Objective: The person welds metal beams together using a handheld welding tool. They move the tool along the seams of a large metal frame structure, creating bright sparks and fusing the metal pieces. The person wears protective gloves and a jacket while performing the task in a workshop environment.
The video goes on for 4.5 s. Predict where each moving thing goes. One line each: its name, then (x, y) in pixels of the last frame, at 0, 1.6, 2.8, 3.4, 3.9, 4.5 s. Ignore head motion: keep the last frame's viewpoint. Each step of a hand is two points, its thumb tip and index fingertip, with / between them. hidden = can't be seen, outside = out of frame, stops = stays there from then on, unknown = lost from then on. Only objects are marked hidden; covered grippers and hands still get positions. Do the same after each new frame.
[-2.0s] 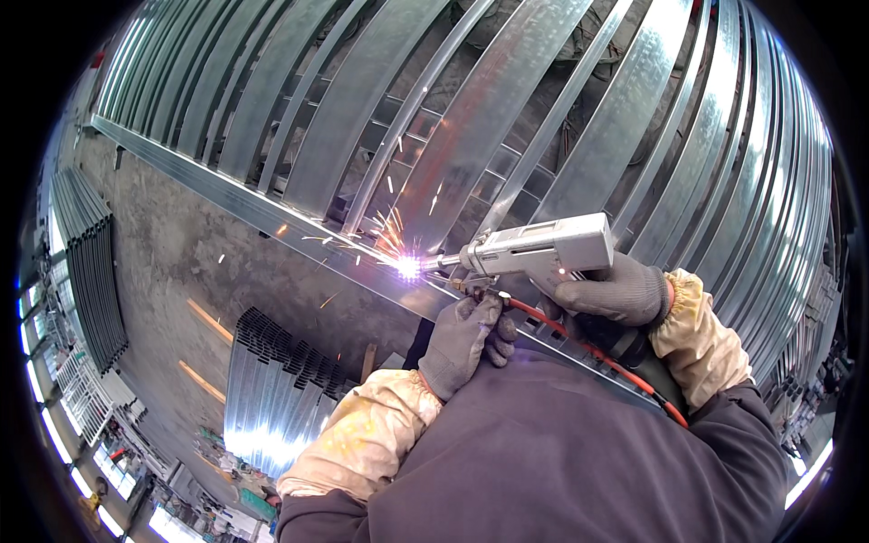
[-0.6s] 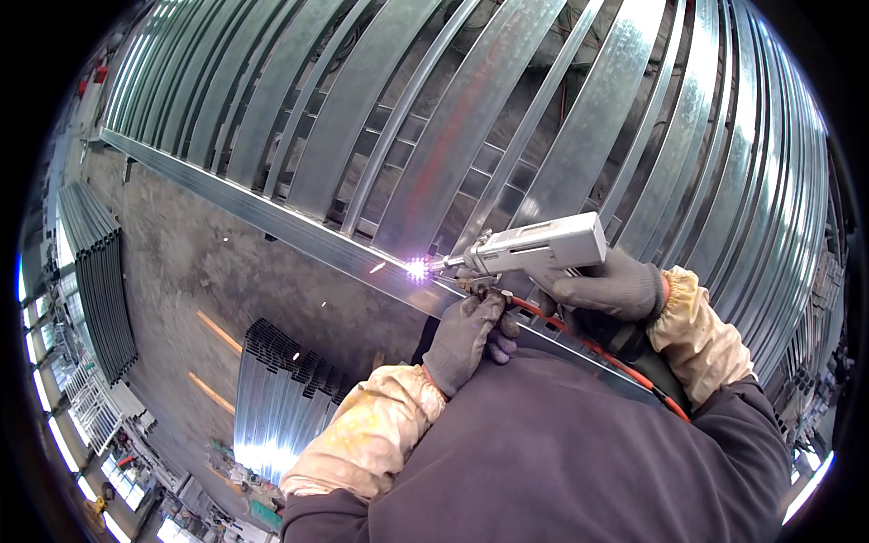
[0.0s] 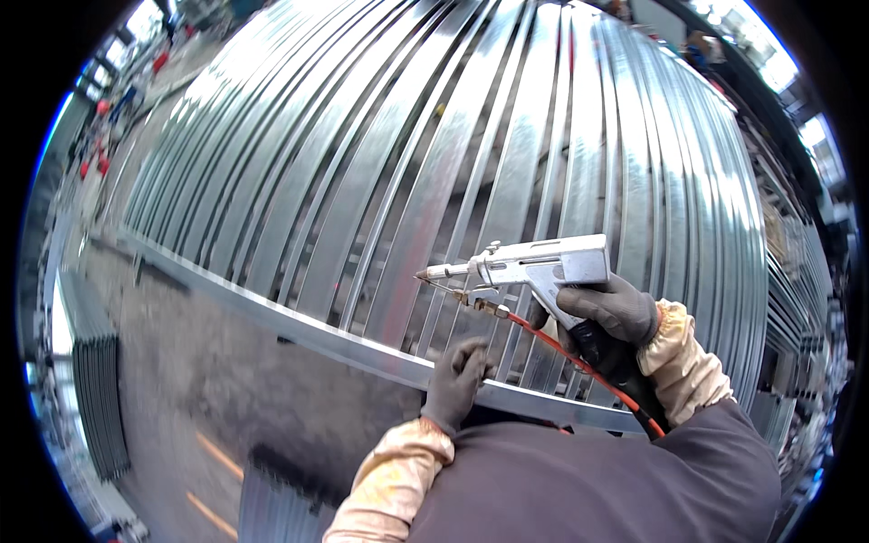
silver handheld welding gun with hose: (540, 266) hidden (491, 310) (493, 310) (497, 310) (510, 311)
left hand: (482, 355)/(485, 343) (586, 369)/(583, 356) (563, 354)/(553, 352) (566, 354)/(555, 350) (570, 354)/(561, 351) (586, 359)/(576, 356)
right hand: (560, 297)/(538, 289) (841, 278)/(814, 257) (507, 317)/(500, 330) (508, 318)/(502, 328) (512, 319)/(507, 327) (529, 322)/(519, 329)

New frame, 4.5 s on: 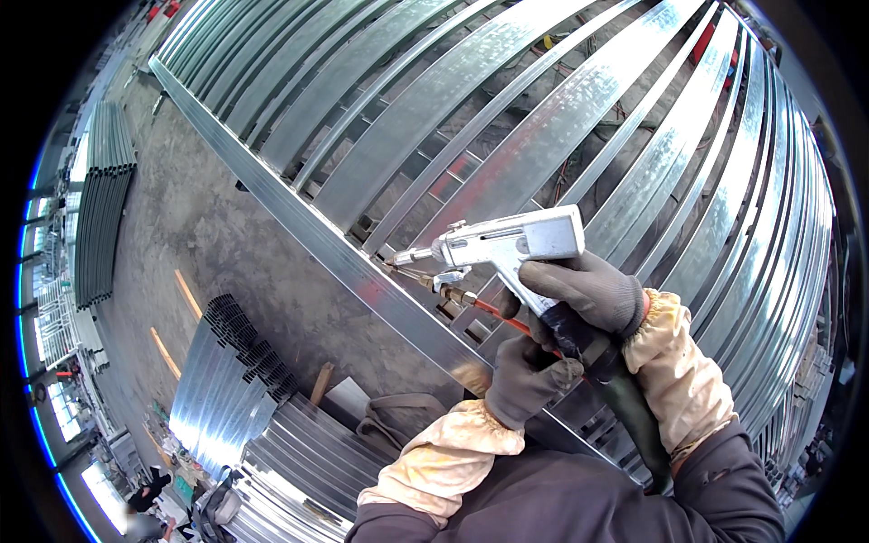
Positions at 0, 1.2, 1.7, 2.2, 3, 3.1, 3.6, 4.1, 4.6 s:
silver handheld welding gun with hose: (506, 244) (515, 256) (521, 260) (527, 265) (536, 275) (536, 275) (542, 281) (546, 285) (551, 290)
left hand: (577, 366)/(567, 352) (583, 372)/(576, 359) (588, 375)/(581, 364) (593, 377)/(588, 367) (600, 384)/(596, 380) (602, 385)/(596, 381) (607, 389)/(598, 387) (610, 391)/(601, 389) (612, 393)/(607, 393)
right hand: (523, 272)/(506, 276) (530, 284)/(517, 293) (535, 288)/(523, 298) (541, 298)/(525, 298) (551, 303)/(533, 299) (551, 302)/(535, 301) (560, 309)/(543, 315) (563, 315)/(547, 318) (568, 318)/(553, 321)

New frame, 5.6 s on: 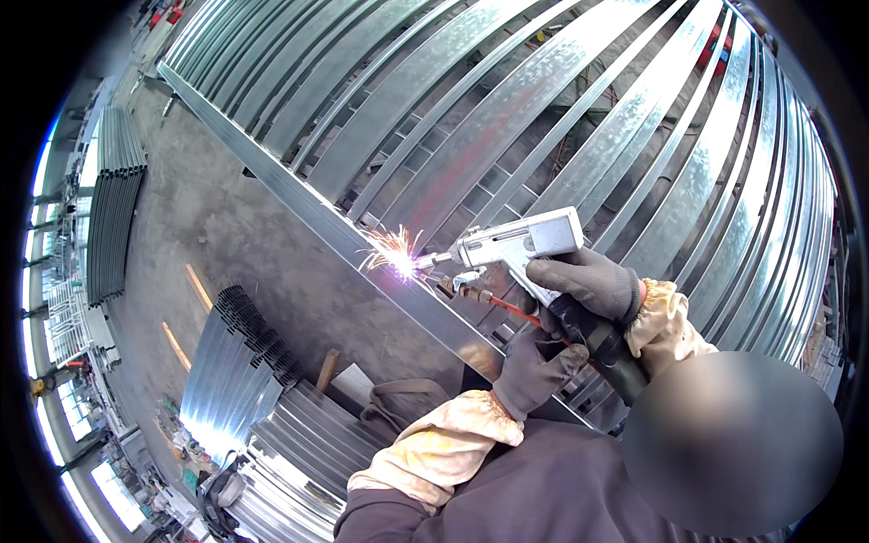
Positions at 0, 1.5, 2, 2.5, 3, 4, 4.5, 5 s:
silver handheld welding gun with hose: (516, 244) (536, 255) (532, 255) (537, 258) (541, 263) (561, 279) stops
left hand: (581, 348)/(575, 345) (389, 288)/(392, 290) (387, 284)/(390, 287) (389, 283)/(392, 285) (390, 283)/(391, 286) (388, 281)/(391, 284) stops
right hand: (533, 268)/(517, 269) (552, 275)/(536, 284) (551, 273)/(530, 272) (552, 274)/(541, 290) (556, 278)/(547, 298) (578, 299)/(565, 312) (575, 300)/(564, 310) (579, 308)/(566, 311)

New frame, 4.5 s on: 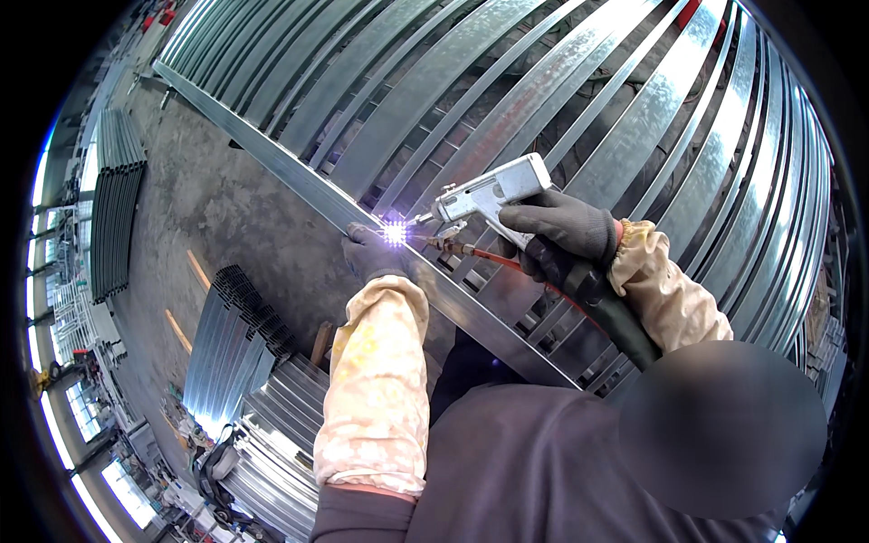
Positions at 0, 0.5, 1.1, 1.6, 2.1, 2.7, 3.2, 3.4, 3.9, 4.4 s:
silver handheld welding gun with hose: (489, 195) (496, 200) (502, 204) (506, 208) (511, 211) (521, 215) (523, 221) (521, 223) (528, 226) (532, 229)
right hand: (504, 211)/(503, 231) (509, 219)/(507, 234) (516, 225)/(508, 233) (520, 226)/(517, 246) (525, 234)/(517, 243) (531, 240)/(518, 241) (536, 243)/(525, 252) (536, 243)/(526, 253) (540, 248)/(527, 251) (545, 253)/(531, 253)

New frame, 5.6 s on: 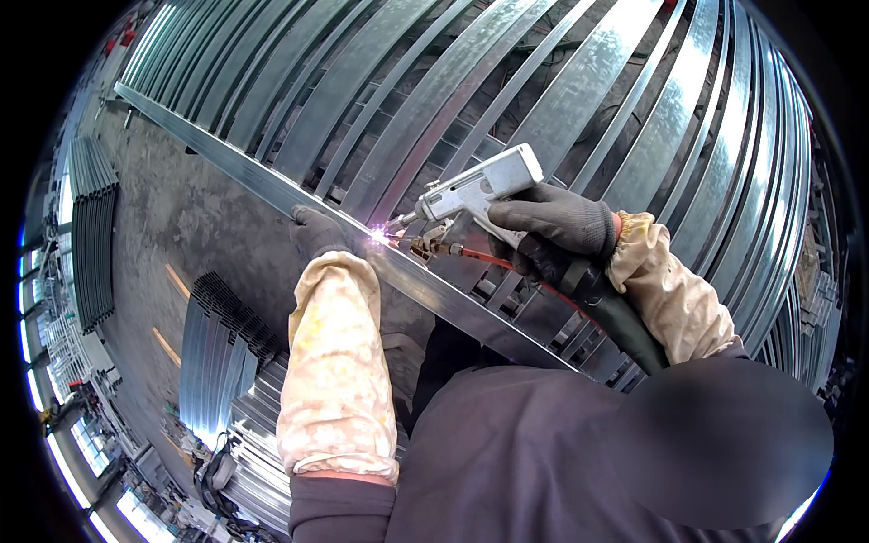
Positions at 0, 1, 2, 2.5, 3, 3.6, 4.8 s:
silver handheld welding gun with hose: (479, 189) (506, 207) (510, 209) (514, 212) (520, 216) (666, 170) outside
left hand: (292, 207)/(307, 214) (292, 208)/(307, 216) (293, 207)/(306, 215) (292, 208)/(311, 217) (293, 209)/(310, 215) (294, 206)/(307, 216) (298, 158)/(313, 167)
right hand: (493, 210)/(488, 226) (523, 223)/(512, 239) (525, 230)/(509, 237) (531, 232)/(513, 236) (535, 236)/(520, 242) (700, 209)/(667, 198) unknown

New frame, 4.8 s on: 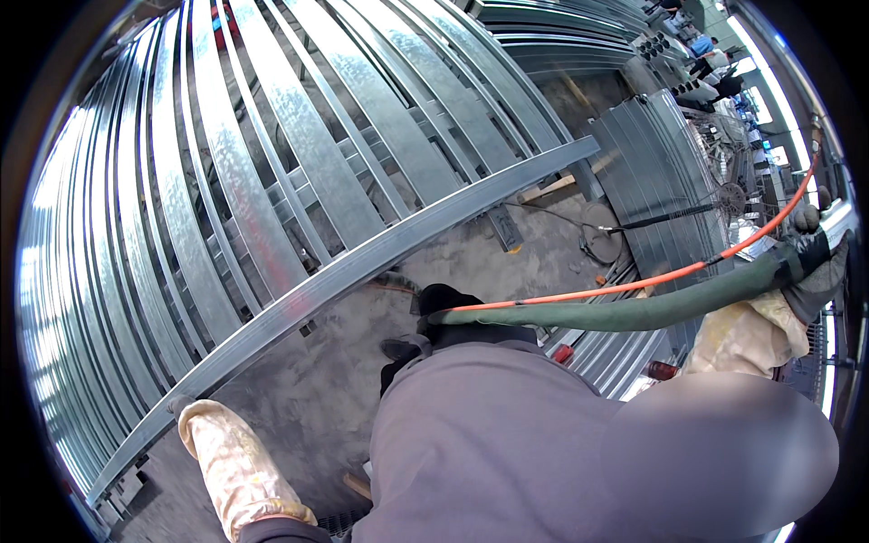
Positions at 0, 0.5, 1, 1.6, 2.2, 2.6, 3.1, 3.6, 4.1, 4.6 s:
silver handheld welding gun with hose: (836, 225) hidden hidden (206, 253) (207, 271) (204, 272) (207, 269) (209, 266) (215, 264) (220, 261)
left hand: (160, 395)/(177, 392) (187, 403)/(205, 404) (222, 403)/(239, 405) (218, 399)/(234, 405) (216, 397)/(234, 399) stops

